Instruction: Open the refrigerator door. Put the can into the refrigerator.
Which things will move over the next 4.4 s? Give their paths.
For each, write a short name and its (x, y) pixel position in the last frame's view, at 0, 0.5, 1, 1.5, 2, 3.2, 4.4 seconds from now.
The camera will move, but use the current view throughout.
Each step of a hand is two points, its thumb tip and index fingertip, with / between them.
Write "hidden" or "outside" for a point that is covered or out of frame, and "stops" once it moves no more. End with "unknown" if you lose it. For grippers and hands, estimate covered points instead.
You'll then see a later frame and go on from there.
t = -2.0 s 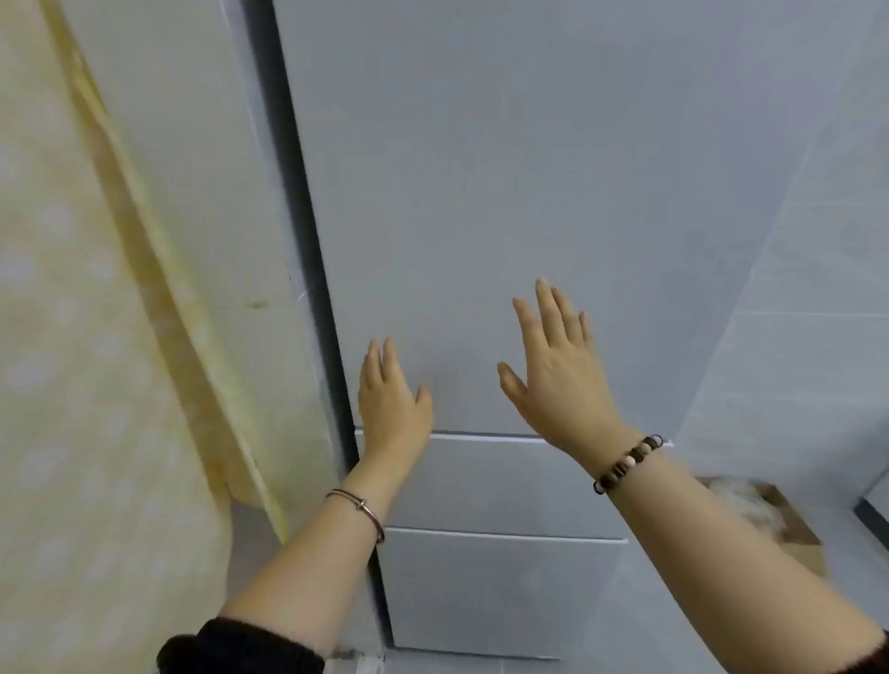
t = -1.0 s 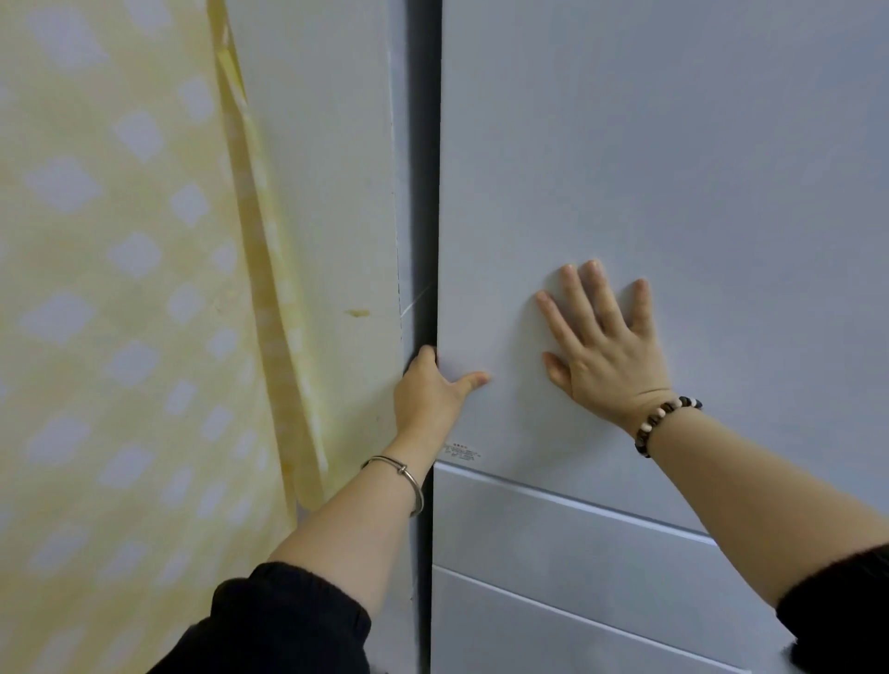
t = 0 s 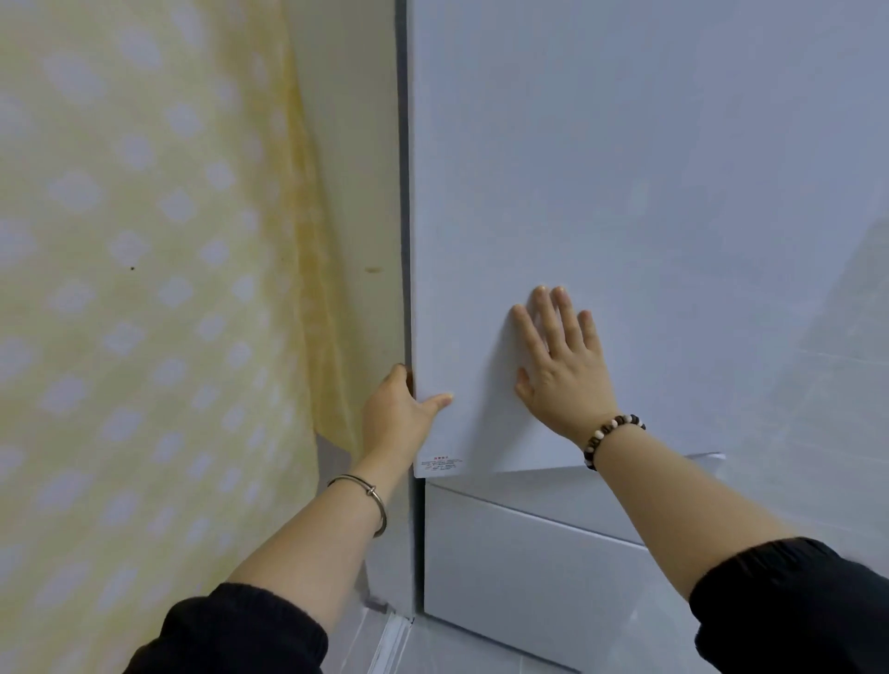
white refrigerator door: (625, 236) (794, 340) outside outside outside outside hidden
left hand: (448, 390)/(414, 391) (582, 608)/(533, 629) outside outside outside outside unknown
right hand: (526, 367)/(523, 303) (630, 512)/(705, 414) outside outside outside outside unknown

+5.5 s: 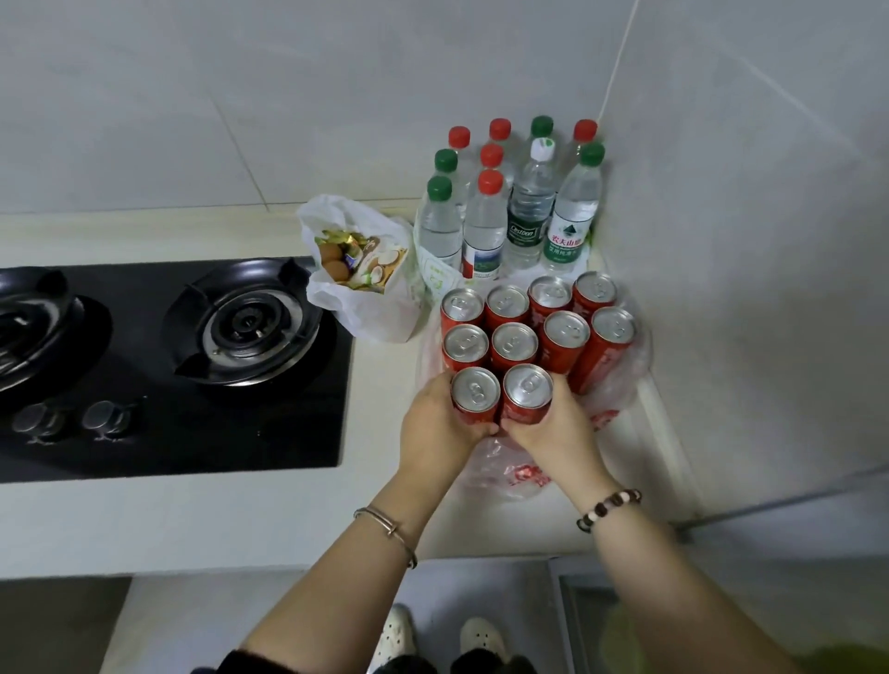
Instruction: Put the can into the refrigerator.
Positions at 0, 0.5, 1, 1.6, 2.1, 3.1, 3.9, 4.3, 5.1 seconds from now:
red cola can: (475, 397) (470, 401) outside hidden hidden hidden hidden hidden hidden
red cola can: (526, 396) (539, 387) outside hidden hidden hidden hidden hidden hidden
left hand: (505, 427)/(473, 383) (495, 414)/(458, 360) outside unknown
right hand: (496, 420)/(525, 381) (499, 397)/(516, 345) outside/(72, 580) unknown

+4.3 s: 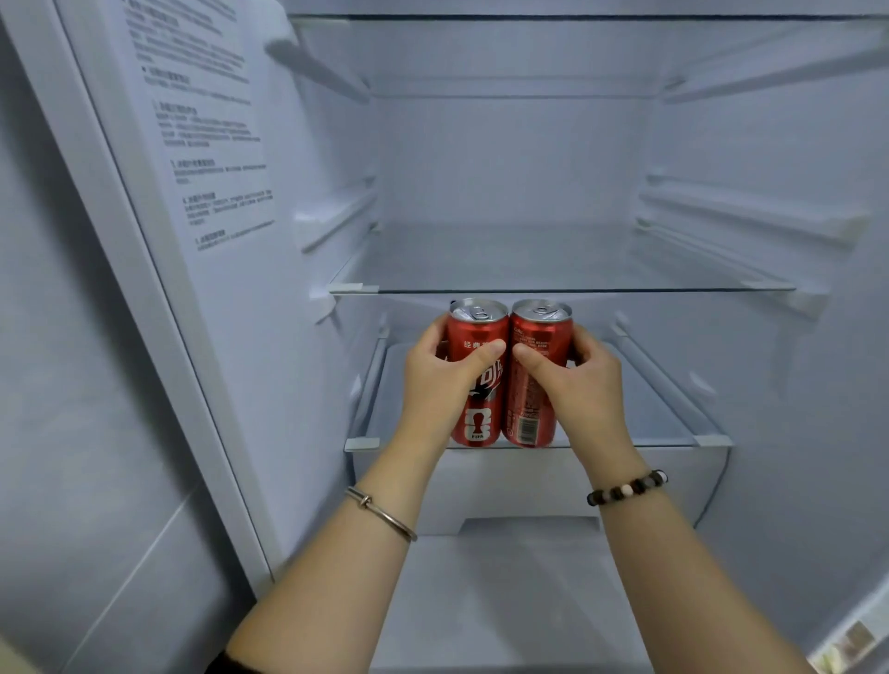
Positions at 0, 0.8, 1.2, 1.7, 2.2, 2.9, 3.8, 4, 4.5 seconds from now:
red cola can: (476, 372) (441, 333) (414, 309) (407, 299) stops
red cola can: (536, 372) (504, 338) (488, 315) (459, 303) (448, 294) stops
left hand: (502, 342)/(481, 317) (463, 359)/(433, 334) (434, 331)/(408, 319) (416, 322)/(397, 310) (414, 324)/(400, 319) (402, 313)/(395, 313) (410, 325)/(394, 318) (422, 339)/(418, 332) (522, 504)/(515, 457)
right hand: (515, 343)/(533, 324) (484, 367)/(501, 346) (469, 348)/(491, 334) (446, 331)/(462, 318) (436, 322)/(447, 309) (431, 317)/(440, 310) (434, 326)/(444, 328) (459, 336)/(464, 348) (598, 522)/(612, 490)

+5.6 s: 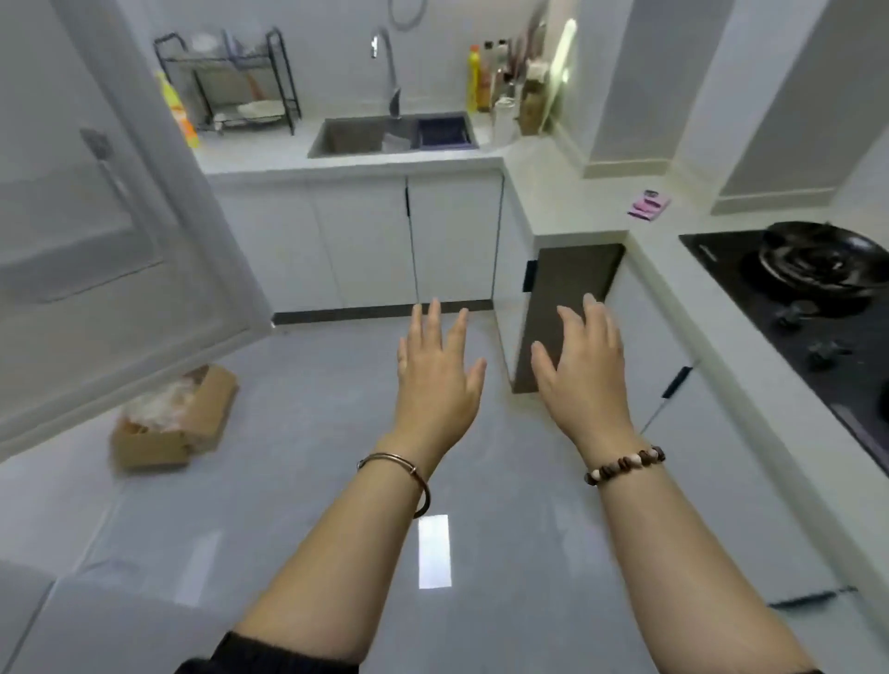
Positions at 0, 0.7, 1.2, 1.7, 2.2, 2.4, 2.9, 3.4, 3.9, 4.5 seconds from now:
red cola can: hidden outside outside outside outside outside outside outside outside (431, 384)
red cola can: hidden outside outside outside outside outside outside outside outside (488, 362)
left hand: (480, 351)/(459, 301) outside outside outside outside outside outside outside outside (444, 359)/(421, 322)
right hand: (537, 340)/(565, 306) outside outside outside outside outside outside outside outside (465, 348)/(461, 310)

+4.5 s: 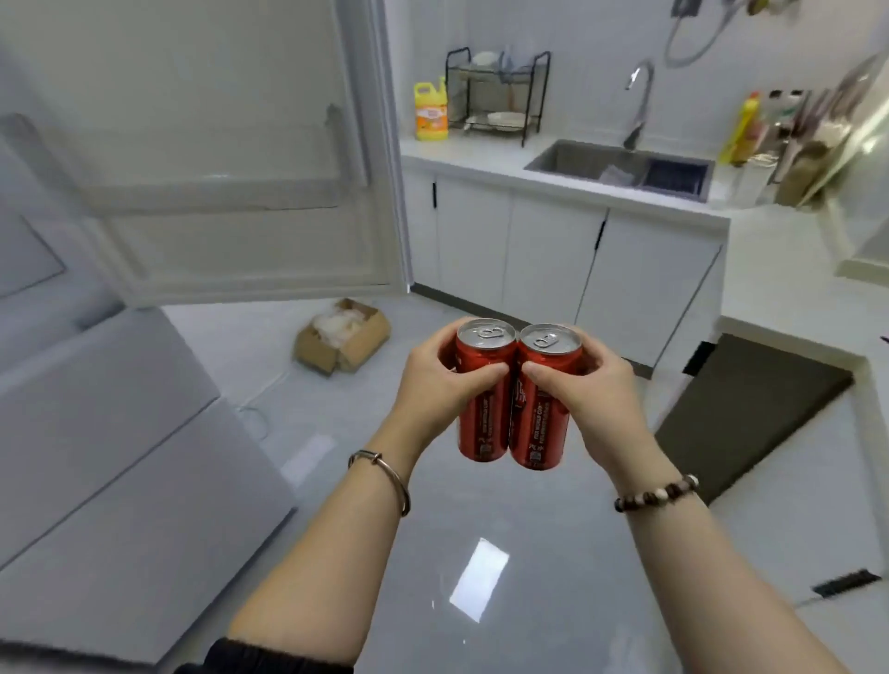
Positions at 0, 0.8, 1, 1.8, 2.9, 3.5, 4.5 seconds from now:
red cola can: (485, 389) (16, 367) outside outside outside outside outside
red cola can: (545, 396) (88, 348) outside outside outside outside outside
left hand: (500, 371)/(496, 327) (32, 331)/outside outside outside outside outside outside
right hand: (521, 369)/(536, 333) (53, 338)/(61, 305) outside outside outside outside outside

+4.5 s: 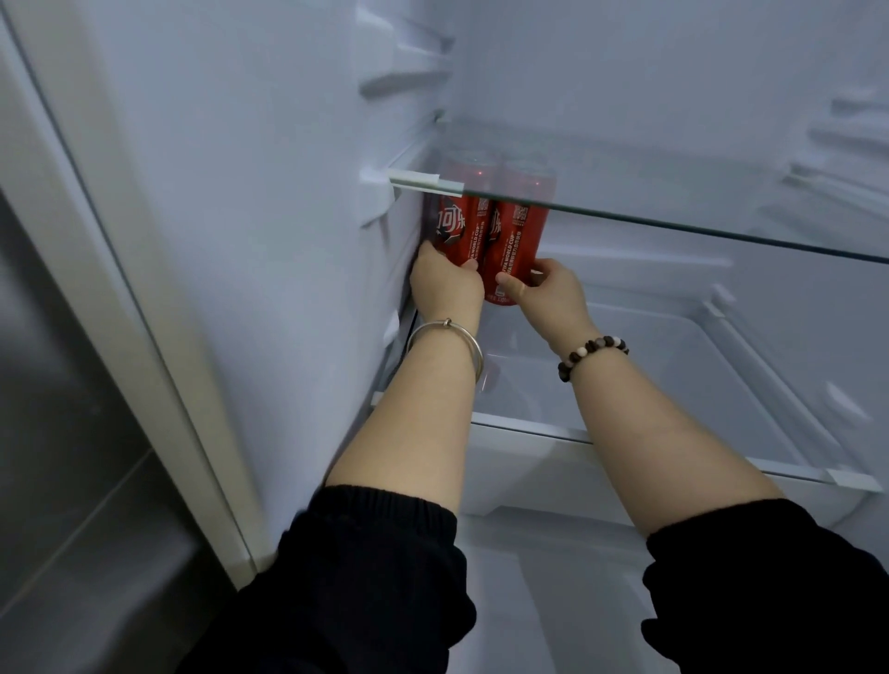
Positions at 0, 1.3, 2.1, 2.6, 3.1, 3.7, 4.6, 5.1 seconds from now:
red cola can: (460, 222) (460, 242) hidden hidden hidden hidden hidden hidden
left hand: (472, 260)/(447, 246) (567, 357)/(559, 313) unknown
right hand: (498, 269)/(517, 260) (627, 374)/(634, 351) unknown

